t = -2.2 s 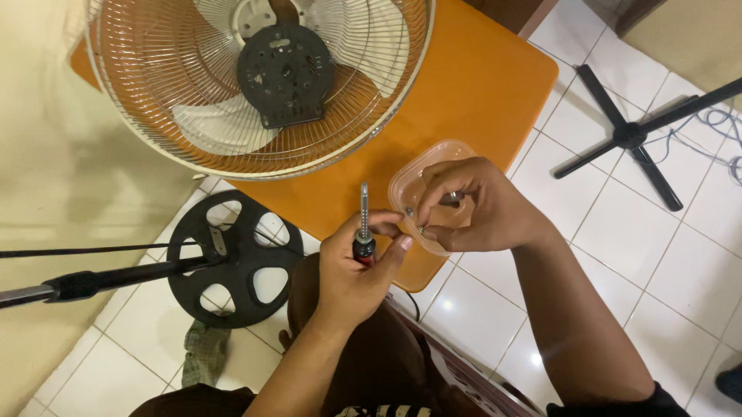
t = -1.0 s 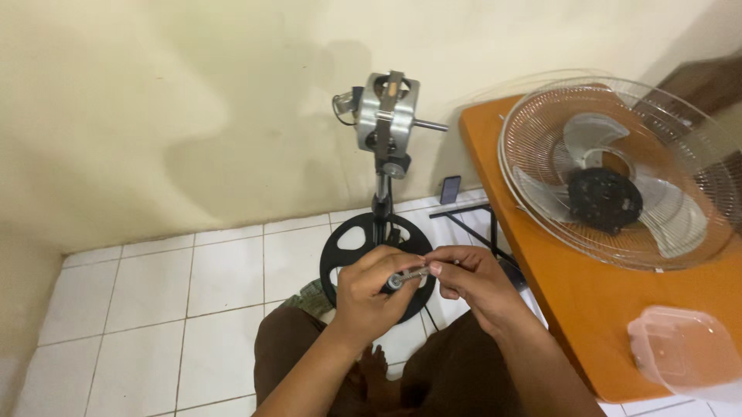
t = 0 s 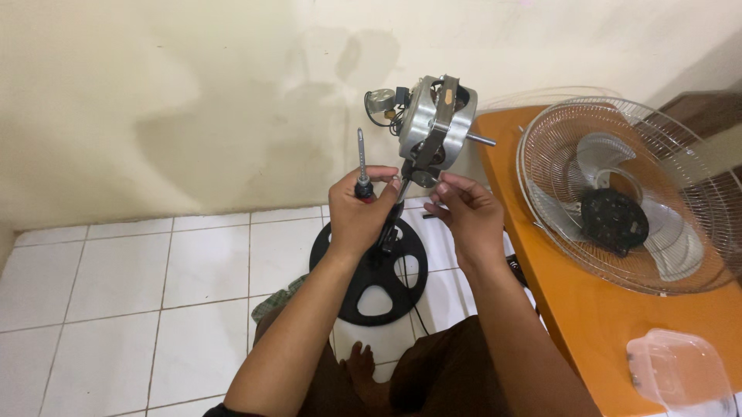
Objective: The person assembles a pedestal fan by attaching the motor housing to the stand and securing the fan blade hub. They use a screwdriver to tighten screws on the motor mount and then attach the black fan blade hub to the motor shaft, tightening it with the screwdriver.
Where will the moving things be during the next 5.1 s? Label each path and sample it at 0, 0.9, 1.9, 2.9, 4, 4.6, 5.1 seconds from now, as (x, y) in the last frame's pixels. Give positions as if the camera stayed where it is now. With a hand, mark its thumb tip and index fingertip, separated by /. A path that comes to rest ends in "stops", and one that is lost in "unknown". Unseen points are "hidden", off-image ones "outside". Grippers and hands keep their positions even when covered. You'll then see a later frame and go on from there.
red and black screwdriver: (364, 183) (347, 138) (353, 144) (357, 148) (366, 153) stops
silver fan motor on pedestal stand: (437, 123) (429, 101) (424, 97) (422, 100) (419, 94) stops
small metal screw: (438, 182) (423, 159) (426, 151) (415, 154) (414, 149) stops
left hand: (397, 181)/(395, 172) (382, 138)/(379, 137) (387, 149)/(383, 144) (390, 146)/(386, 141) (395, 152)/(391, 147) (401, 148)/(399, 145) (398, 145)/(397, 142)
right hand: (444, 187)/(441, 179) (432, 164)/(436, 156) (431, 157)/(436, 153) (417, 159)/(428, 158) (418, 152)/(426, 155) stops

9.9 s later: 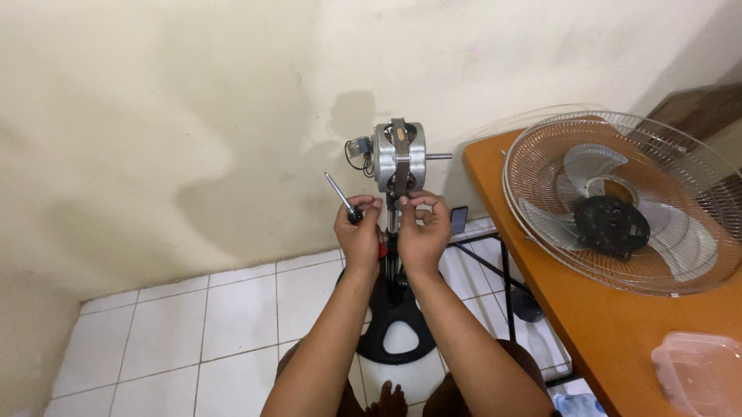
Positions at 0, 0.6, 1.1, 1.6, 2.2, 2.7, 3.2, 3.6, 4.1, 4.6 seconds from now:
red and black screwdriver: (352, 212) (386, 248) (445, 253) (459, 223) (454, 214) (460, 200) (459, 191) stops
silver fan motor on pedestal stand: (400, 155) (387, 157) stops
left hand: (378, 201)/(374, 201) (386, 253)/(400, 254) (420, 250)/(419, 236) (386, 208)/(374, 203) (386, 206)/(378, 203) stops
right hand: (403, 198)/(411, 202) (417, 275)/(395, 264) (455, 271)/(447, 256) (468, 235)/(469, 218) (461, 225)/(459, 208) (473, 219)/(473, 188) (485, 195)/(485, 179) (484, 191)/(479, 190) (479, 191)/(476, 187) (494, 179)/(484, 178)

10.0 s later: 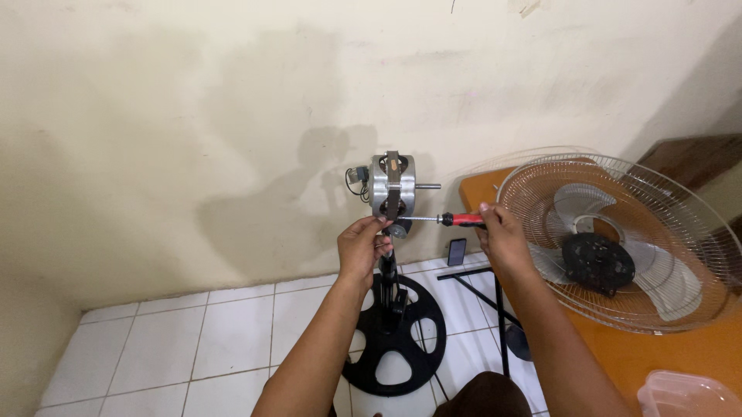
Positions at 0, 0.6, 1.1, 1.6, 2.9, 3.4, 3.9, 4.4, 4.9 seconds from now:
right hand: (484, 207)/(476, 220) (485, 203)/(479, 208) (489, 210)/(478, 203) (486, 202)/(480, 194) (482, 210)/(477, 205) (480, 205)/(476, 207) (482, 208)/(479, 205) (483, 207)/(480, 211) (480, 204)/(482, 218)

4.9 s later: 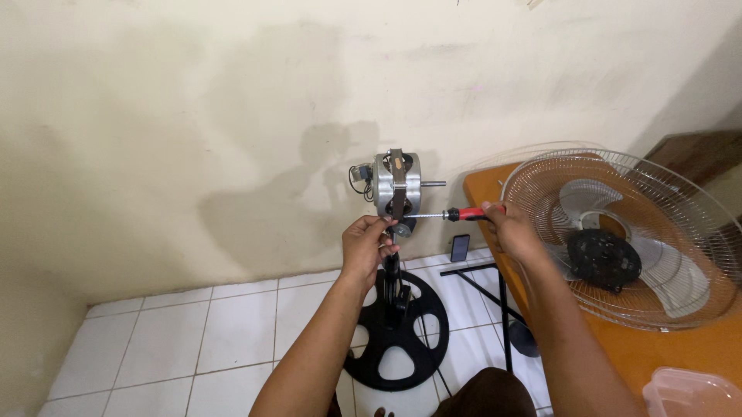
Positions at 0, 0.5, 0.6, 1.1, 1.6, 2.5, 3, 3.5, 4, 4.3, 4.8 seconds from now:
red and black screwdriver: (456, 214) (454, 217) (454, 217) (455, 217) (456, 216) (472, 249) (561, 331) (601, 373) (619, 339) (639, 342) (670, 355)
silver fan motor on pedestal stand: (397, 183) (395, 184) (395, 184) (396, 186) (397, 186) (399, 184) (405, 189) (404, 192) (393, 206) stops
left hand: (387, 219)/(388, 226) (388, 219)/(388, 226) (387, 219)/(388, 226) (386, 219)/(388, 225) (388, 219)/(388, 224) (379, 218)/(362, 199) (427, 210)/(397, 170) (402, 209)/(399, 175) (481, 244)/(490, 218) (583, 298)/(600, 277) (611, 291)/(614, 272)
right hand: (485, 203)/(487, 218) (482, 207)/(481, 215) (482, 211)/(480, 218) (481, 208)/(480, 220) (483, 206)/(486, 221) (498, 262)/(495, 260) (547, 363)/(545, 333) (580, 381)/(576, 371) (596, 349)/(588, 329) (617, 352)/(610, 330) (647, 361)/(640, 343)

